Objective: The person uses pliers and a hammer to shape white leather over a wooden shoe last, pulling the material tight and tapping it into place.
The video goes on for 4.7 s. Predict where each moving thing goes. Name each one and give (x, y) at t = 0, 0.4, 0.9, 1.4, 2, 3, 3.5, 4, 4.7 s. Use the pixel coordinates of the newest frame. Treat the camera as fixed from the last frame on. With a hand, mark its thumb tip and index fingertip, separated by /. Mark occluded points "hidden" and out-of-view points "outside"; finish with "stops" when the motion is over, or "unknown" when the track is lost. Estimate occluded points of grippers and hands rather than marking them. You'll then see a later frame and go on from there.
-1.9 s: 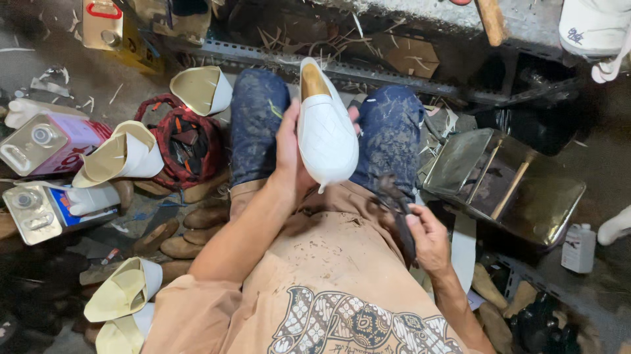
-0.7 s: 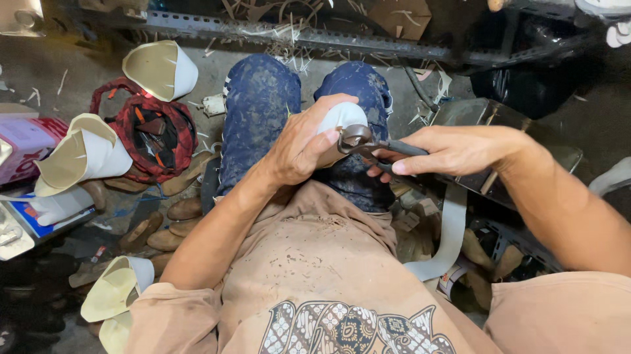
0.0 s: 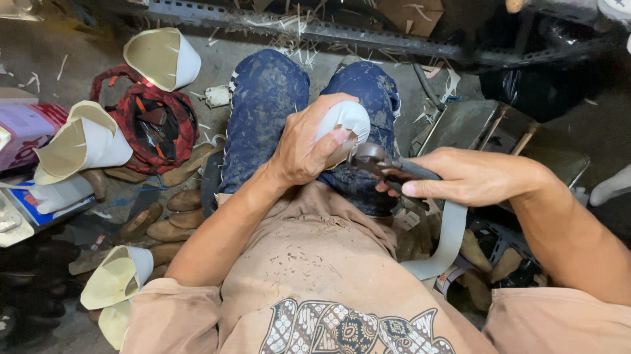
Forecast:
white leather shoe on wooden last: (342, 128) (342, 133) (343, 129) (360, 136) (346, 143) (349, 152) (353, 136) (352, 135) (341, 143)
dark metal pliers: (388, 168) (387, 144) (386, 184) (410, 155) (403, 208) (420, 177) (386, 187) (373, 178) (370, 179)
left hand: (342, 137)/(354, 108) (342, 143)/(361, 115) (337, 136)/(355, 109) (355, 156)/(374, 116) (374, 161)/(387, 123) (381, 173)/(399, 127) (344, 144)/(358, 94) (343, 151)/(363, 111) (351, 168)/(351, 121)
right hand: (407, 196)/(386, 198) (411, 169)/(393, 183) (403, 209)/(380, 188) (429, 187)/(414, 179) (468, 229)/(438, 217) (452, 210)/(455, 186) (400, 214)/(395, 200) (377, 206)/(359, 201) (372, 203)/(365, 190)

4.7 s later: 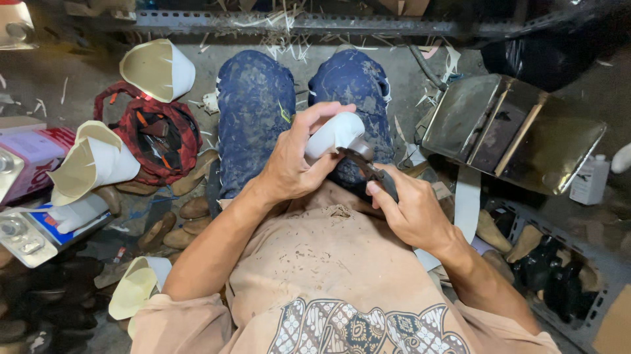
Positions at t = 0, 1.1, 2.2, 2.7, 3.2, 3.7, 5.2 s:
white leather shoe on wooden last: (333, 135) (340, 128) (336, 152) (323, 130) (323, 123) (319, 120) (327, 121)
dark metal pliers: (369, 167) (373, 171) (359, 190) (386, 185) (356, 166) (359, 144) (358, 148)
left hand: (346, 158)/(340, 111) (338, 155)/(353, 112) (343, 186)/(354, 138) (320, 131)/(332, 106) (320, 121)/(335, 91) (319, 119)/(333, 91) (322, 124)/(339, 97)
right hand: (373, 192)/(365, 179) (377, 200)/(378, 214) (359, 205)/(359, 202) (414, 221)/(387, 183) (361, 184)/(366, 194) (369, 164)/(366, 179) (375, 175)/(368, 155)

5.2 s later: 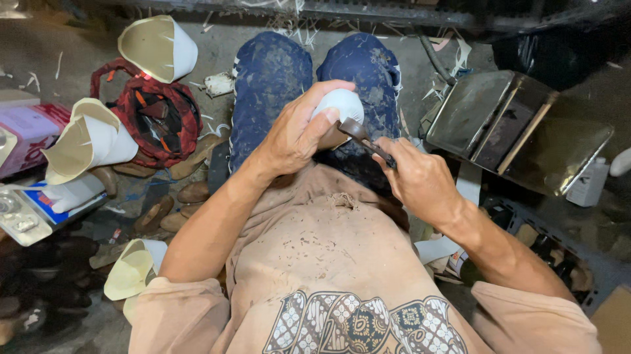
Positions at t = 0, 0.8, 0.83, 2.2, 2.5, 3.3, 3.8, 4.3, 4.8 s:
white leather shoe on wooden last: (339, 113) (331, 123) (332, 123) (342, 128) (349, 139) (347, 93) (362, 135) (337, 104) (361, 132)
dark metal pliers: (367, 142) (363, 182) (361, 180) (359, 165) (370, 170) (384, 131) (388, 161) (369, 132) (379, 164)
left hand: (335, 116)/(353, 88) (329, 121)/(344, 97) (330, 121)/(344, 98) (343, 136)/(356, 109) (353, 149)/(365, 121) (339, 111)/(362, 60) (369, 154)/(384, 115) (329, 115)/(347, 67) (367, 162)/(377, 114)
right hand: (383, 171)/(377, 150) (370, 207)/(370, 207) (369, 203)/(368, 202) (364, 196)/(369, 183) (383, 201)/(387, 187) (407, 138)/(404, 135) (412, 190)/(424, 181) (382, 167)/(371, 137) (413, 194)/(414, 186)

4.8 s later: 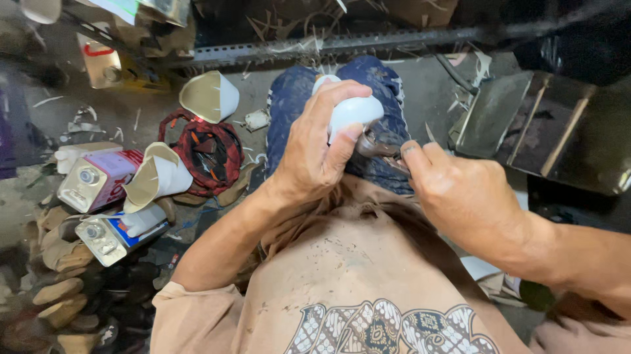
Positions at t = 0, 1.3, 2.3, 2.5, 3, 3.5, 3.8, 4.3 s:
white leather shoe on wooden last: (350, 113) (325, 86) (323, 98) (321, 96) (326, 100) (326, 131) (315, 96) (341, 129)
dark metal pliers: (385, 153) (352, 117) (351, 131) (353, 124) (347, 137) (345, 163) (402, 205) (402, 205)
left hand: (355, 133)/(364, 100) (314, 89)/(328, 60) (313, 104)/(326, 74) (311, 100)/(324, 71) (320, 106)/(331, 77) (337, 145)/(347, 115) (331, 111)/(322, 56) (346, 130)/(344, 85)
right hand: (421, 178)/(419, 169) (364, 132)/(364, 117) (360, 162)/(343, 150) (364, 153)/(346, 139) (360, 162)/(353, 138) (341, 183)/(338, 189) (419, 160)/(414, 129) outside

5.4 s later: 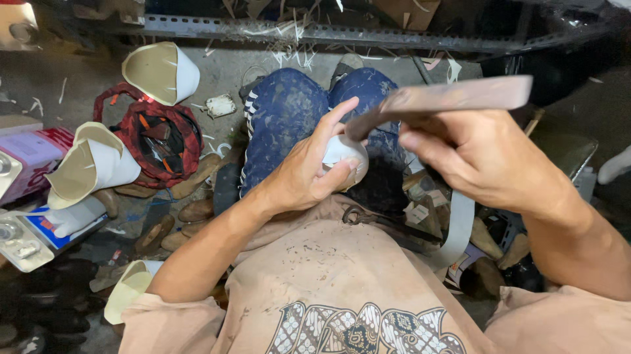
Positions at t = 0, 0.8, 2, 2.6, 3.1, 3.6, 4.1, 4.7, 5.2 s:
white leather shoe on wooden last: (345, 160) (326, 164) (314, 151) (317, 150) (317, 146) (323, 137) (324, 146) (344, 189) (362, 186)
wooden-handled cobbler's hammer: (434, 101) (449, 138) (334, 172) (370, 181) (351, 141) (467, 194) (359, 160) (471, 175) (466, 249)
left hand: (350, 170)/(354, 108) (325, 160)/(313, 100) (313, 148)/(288, 112) (312, 148)/(285, 108) (312, 148)/(288, 108) (323, 152)/(299, 109) (319, 150)/(297, 112) (357, 231)/(376, 158) (379, 225)/(387, 170)
right hand: (409, 138)/(395, 122) (444, 154)/(427, 146) (339, 173)/(343, 169) (350, 184)/(353, 198) (351, 174)/(349, 168) (401, 178)/(404, 161) (347, 163)/(350, 175) (451, 182)/(449, 166) (443, 261)/(440, 235)

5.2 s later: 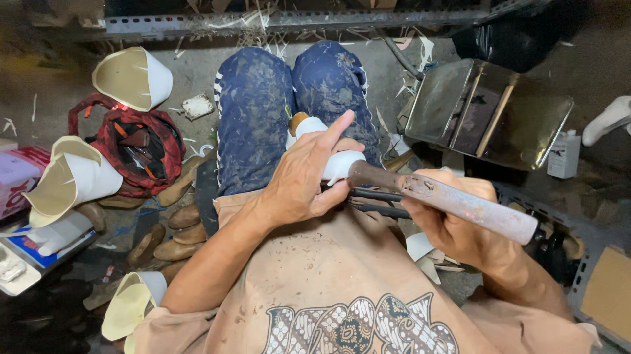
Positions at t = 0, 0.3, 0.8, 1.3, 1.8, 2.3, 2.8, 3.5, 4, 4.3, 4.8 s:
white leather shoe on wooden last: (327, 149) (326, 150) (316, 151) (286, 116) (299, 118) (296, 120) (291, 111) (280, 105) (281, 105) (292, 113) (293, 117)
dark metal pliers: (377, 202) (377, 202) (377, 202) (377, 202) (377, 202) (377, 202) (377, 202) (377, 202) (377, 202) (377, 202) (365, 193)
wooden-handled cobbler's hammer: (434, 194) (437, 212) (440, 139) (441, 123) (470, 80) (429, 54) (439, 22) outside stops
left hand: (351, 188)/(349, 127) (353, 184)/(348, 123) (339, 181)/(345, 140) (346, 173)/(336, 131) (313, 150)/(298, 125) (309, 154)/(295, 133) (274, 139)/(271, 113) (244, 91)/(283, 70) (246, 90)/(283, 72) (263, 94)/(297, 78) (266, 106)/(297, 95)
right hand: (417, 213)/(412, 190) (414, 213)/(420, 193) (422, 151)/(410, 168) (425, 134)/(413, 146) (439, 98)/(425, 115) (405, 73)/(409, 87) outside (378, 133)/(376, 118) (340, 187)/(342, 144) (322, 197)/(325, 155) (377, 196)/(386, 183)

